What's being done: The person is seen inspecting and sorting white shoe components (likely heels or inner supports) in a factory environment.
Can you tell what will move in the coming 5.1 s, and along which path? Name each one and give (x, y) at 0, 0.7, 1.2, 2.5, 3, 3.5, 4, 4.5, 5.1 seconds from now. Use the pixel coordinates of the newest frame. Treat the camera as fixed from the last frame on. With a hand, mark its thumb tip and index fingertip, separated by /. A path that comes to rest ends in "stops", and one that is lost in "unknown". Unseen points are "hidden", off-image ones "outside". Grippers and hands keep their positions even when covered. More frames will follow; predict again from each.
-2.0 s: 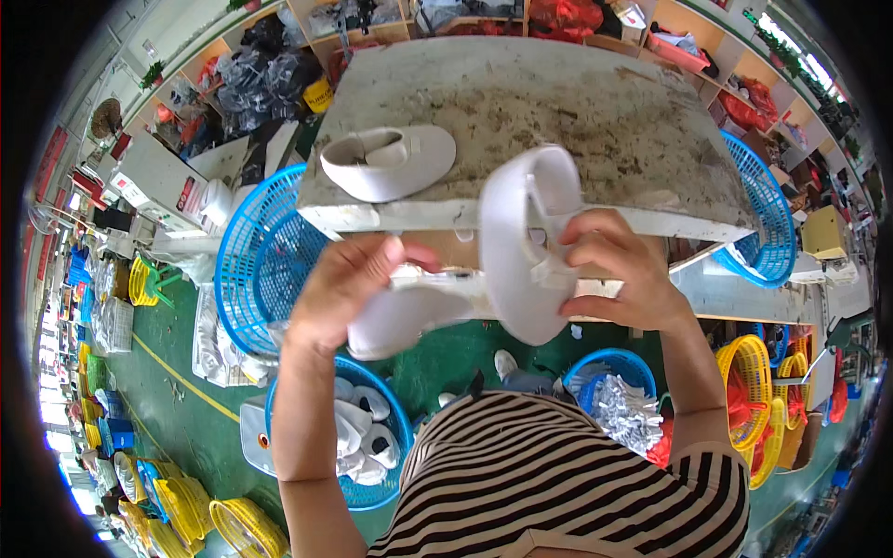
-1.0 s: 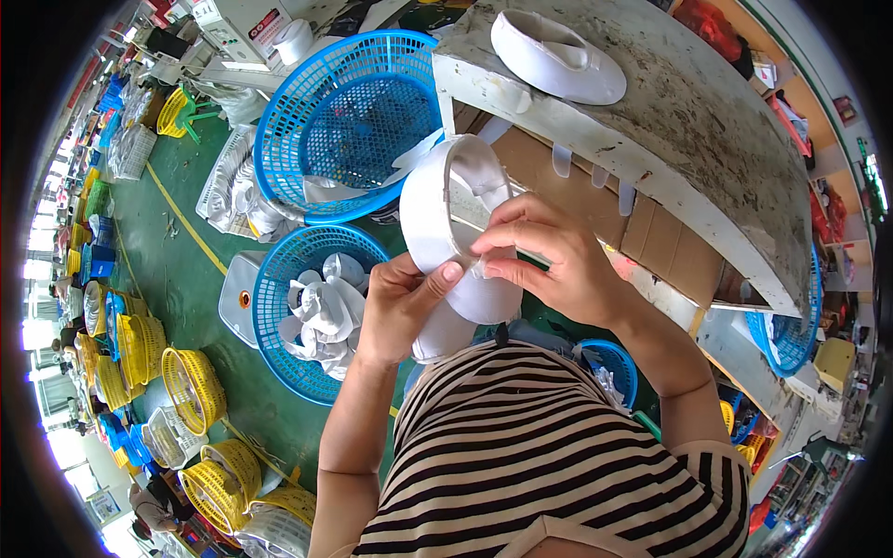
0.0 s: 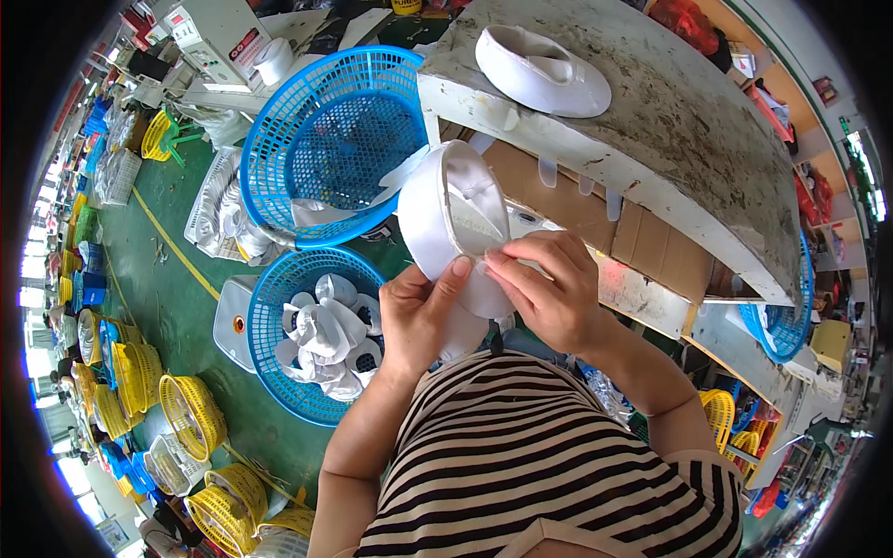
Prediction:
white shoe upper: (455, 223) (457, 222) (454, 229) (393, 210) (387, 217) (398, 219) (402, 216) (401, 218) (409, 218)
white shoe upper: (465, 335) (467, 325) (453, 327) (455, 272) (447, 282) (446, 288) (451, 286) (451, 296) (452, 297)
left hand: (460, 265)/(469, 260) (456, 249)/(468, 249) (442, 256)/(452, 254) (367, 231)/(392, 217) (364, 235)/(389, 221) (371, 237)/(400, 220) (377, 234)/(404, 216) (383, 235)/(415, 225) (382, 231)/(413, 226)
right hand: (501, 271)/(498, 256) (514, 255)/(515, 240) (609, 100)/(624, 98) (506, 297)/(491, 221) (492, 304)/(479, 224) (497, 307)/(468, 229) (500, 309)/(474, 232) (491, 318)/(475, 239) (487, 329)/(478, 266)

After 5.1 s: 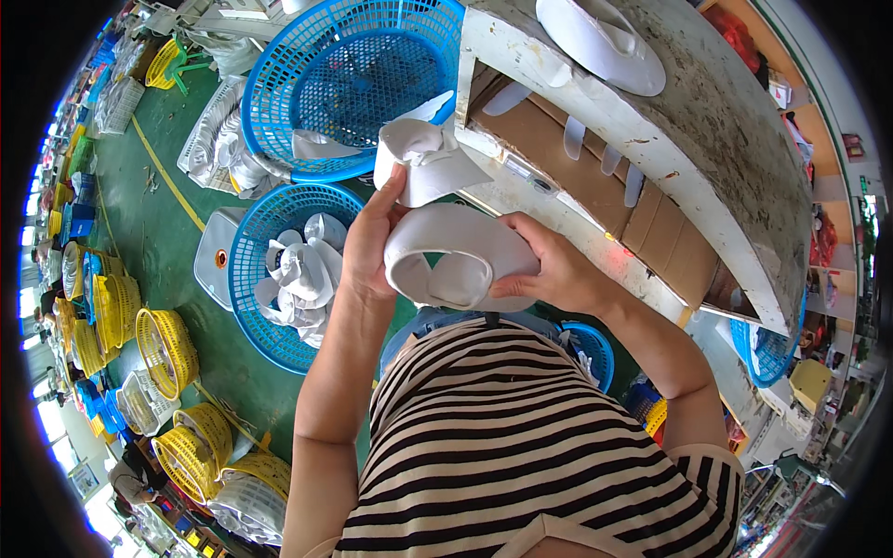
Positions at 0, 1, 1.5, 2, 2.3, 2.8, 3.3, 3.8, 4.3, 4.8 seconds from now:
white shoe upper: (426, 160) (424, 161) (423, 157) (402, 153) (398, 143) (395, 148) (403, 146) (409, 153) (455, 167) (453, 174)
white shoe upper: (460, 254) (456, 235) (452, 234) (441, 231) (454, 227) (455, 231) (448, 244) (450, 256) (464, 288) (472, 293)
left hand: (394, 170)/(428, 170) (394, 170)/(415, 168) (390, 167)/(415, 166) (365, 171)/(391, 169) (361, 169)/(391, 163) (358, 171)/(386, 164) (373, 165)/(398, 151) (382, 174)/(405, 161) (456, 204)/(468, 205) (467, 212)/(476, 213)
right hand: (494, 295)/(493, 225) (513, 266)/(521, 257) (510, 261)/(502, 251) (530, 241)/(532, 221) (519, 240)/(516, 200) (500, 257)/(510, 199) (484, 288)/(491, 199) (533, 272)/(520, 194) (504, 225)/(500, 203) (506, 214)/(507, 204)

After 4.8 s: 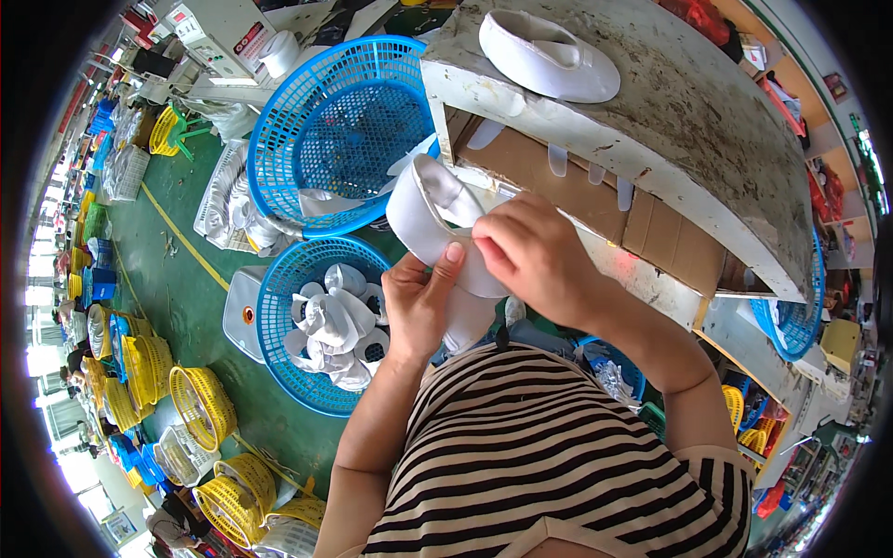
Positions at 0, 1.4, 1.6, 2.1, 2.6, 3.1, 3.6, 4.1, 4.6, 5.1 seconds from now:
white shoe upper: (435, 216) (455, 215) (445, 207) (424, 211) (429, 202) (396, 188) (373, 191) (380, 191) (440, 219) (692, 70)
white shoe upper: (470, 319) (473, 314) (466, 312) (473, 306) (464, 297) (466, 281) (449, 262) (457, 272) (473, 312) (465, 325)
left hand: (453, 248)/(464, 247) (447, 244)/(463, 233) (447, 245)/(458, 232) (446, 246)/(450, 235) (412, 230)/(427, 213) (369, 217)/(399, 196) (350, 216)/(372, 207) (360, 219)/(385, 208) (425, 249)/(440, 238) (445, 275)/(462, 257)
right hand: (487, 244)/(486, 235) (502, 227)/(496, 223) (497, 239)/(502, 224) (486, 250)/(491, 239) (513, 260)/(521, 247) (575, 227)/(563, 222) (603, 231)/(599, 252) (587, 255)/(591, 262) (553, 265)/(547, 243) (759, 110)/(754, 83)

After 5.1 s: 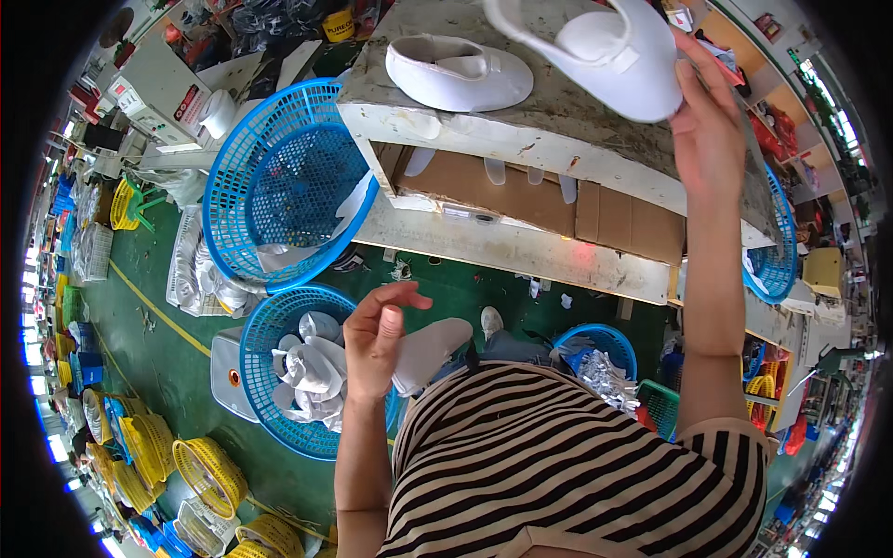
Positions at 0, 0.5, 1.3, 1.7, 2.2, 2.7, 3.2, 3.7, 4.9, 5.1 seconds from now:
white shoe upper: (607, 49) (630, 89) stops
white shoe upper: (428, 350) (420, 323) (408, 294) (396, 320) (377, 348) (362, 345) (368, 343) (367, 344) (385, 316) (390, 326)
white heel stiffener strip: (419, 162) (419, 162) (419, 162) (419, 162) (419, 162) (435, 157) (422, 158) (426, 148) (382, 312) (382, 323)
left hand: (397, 306)/(413, 285) (352, 278)/(380, 271) (430, 314)/(429, 300) (408, 324)/(411, 318) (374, 344)/(377, 335) (357, 343)/(364, 336) (364, 338)/(372, 332) (364, 339)/(371, 334) (368, 302)/(409, 302) (363, 302)/(419, 312)
right hand: (680, 70)/(671, 45) (649, 138)/(648, 127) (433, 314)/(420, 292) (419, 314)/(403, 293) (444, 152)/(445, 156) (451, 131)/(455, 126) (455, 126)/(456, 124) (445, 136)/(452, 131) (439, 330)/(409, 293) (442, 338)/(399, 297)

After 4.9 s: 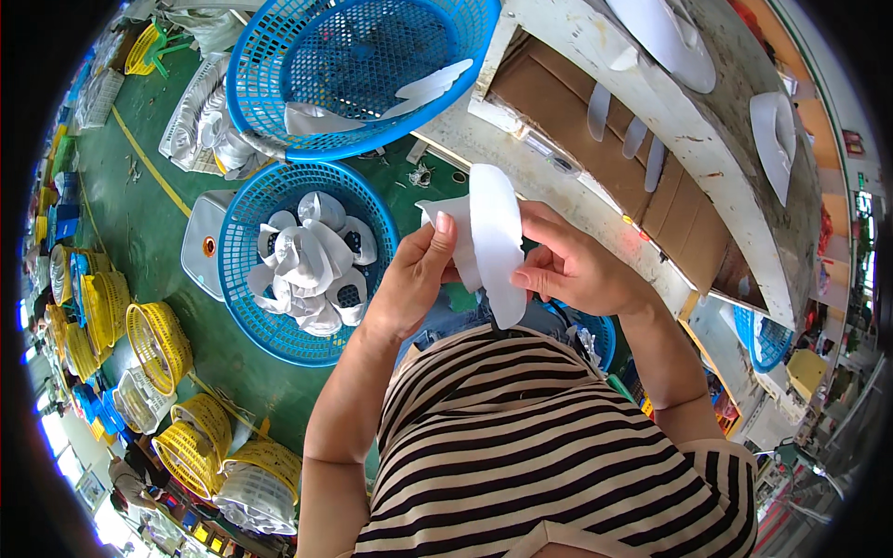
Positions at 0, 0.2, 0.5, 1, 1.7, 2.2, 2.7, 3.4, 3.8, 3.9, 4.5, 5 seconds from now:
white shoe upper: (453, 237) (460, 252) (460, 251) (464, 263) (468, 236) (479, 247) (479, 261) (521, 288) (488, 267) (489, 266) (488, 250) (503, 251)
white heel stiffener strip: (497, 244) (499, 262) (499, 267) (499, 271) (455, 238) (467, 236) (499, 250) (535, 280) (504, 282) (510, 281) hidden hidden
left hand: (443, 214)/(483, 228) (442, 213)/(495, 246) (439, 219)/(495, 249) (453, 231)/(497, 250) (457, 225)/(460, 217) (468, 228)/(475, 216) (501, 266)/(502, 256) (528, 317)/(534, 304) (504, 287)/(510, 250) (504, 281)/(508, 246) (458, 229)/(491, 214) (461, 264)/(504, 235)
right hand: (516, 277)/(494, 219) (517, 288)/(487, 222) (518, 292)/(489, 216) (515, 292)/(484, 219) (486, 296)/(492, 295) (491, 300)/(511, 283) (535, 245)/(526, 221) (512, 264)/(482, 226) (520, 232)/(525, 251) (514, 254)/(530, 271) (530, 244)/(523, 254) (529, 216)/(521, 230)

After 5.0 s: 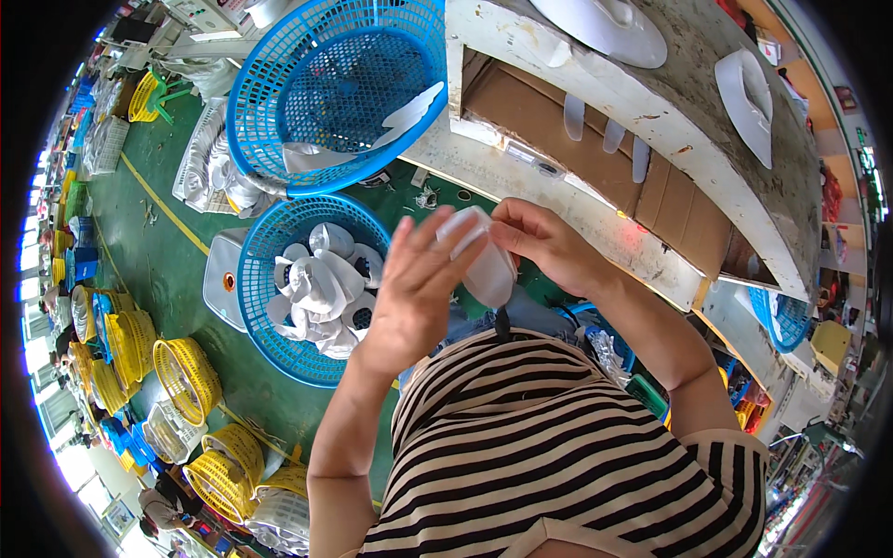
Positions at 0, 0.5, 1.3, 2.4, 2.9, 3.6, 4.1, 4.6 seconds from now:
white shoe upper: (479, 257) (489, 260) (509, 237) (434, 226) (441, 210) (435, 166) (451, 212) (466, 244)
left hand: (442, 273)/(475, 241) (447, 236)/(457, 206) (452, 237)/(477, 236) (421, 237)/(442, 232) (385, 224)/(413, 203) (395, 229)/(430, 214) (452, 250)/(450, 217) (440, 263)/(461, 236)
right hand: (499, 221)/(495, 235) (513, 190)/(484, 206) (541, 175)/(528, 198) (488, 206)/(485, 204) (540, 167)/(515, 175) (519, 158)/(492, 150) (507, 162)/(475, 182) (490, 259)/(490, 262)

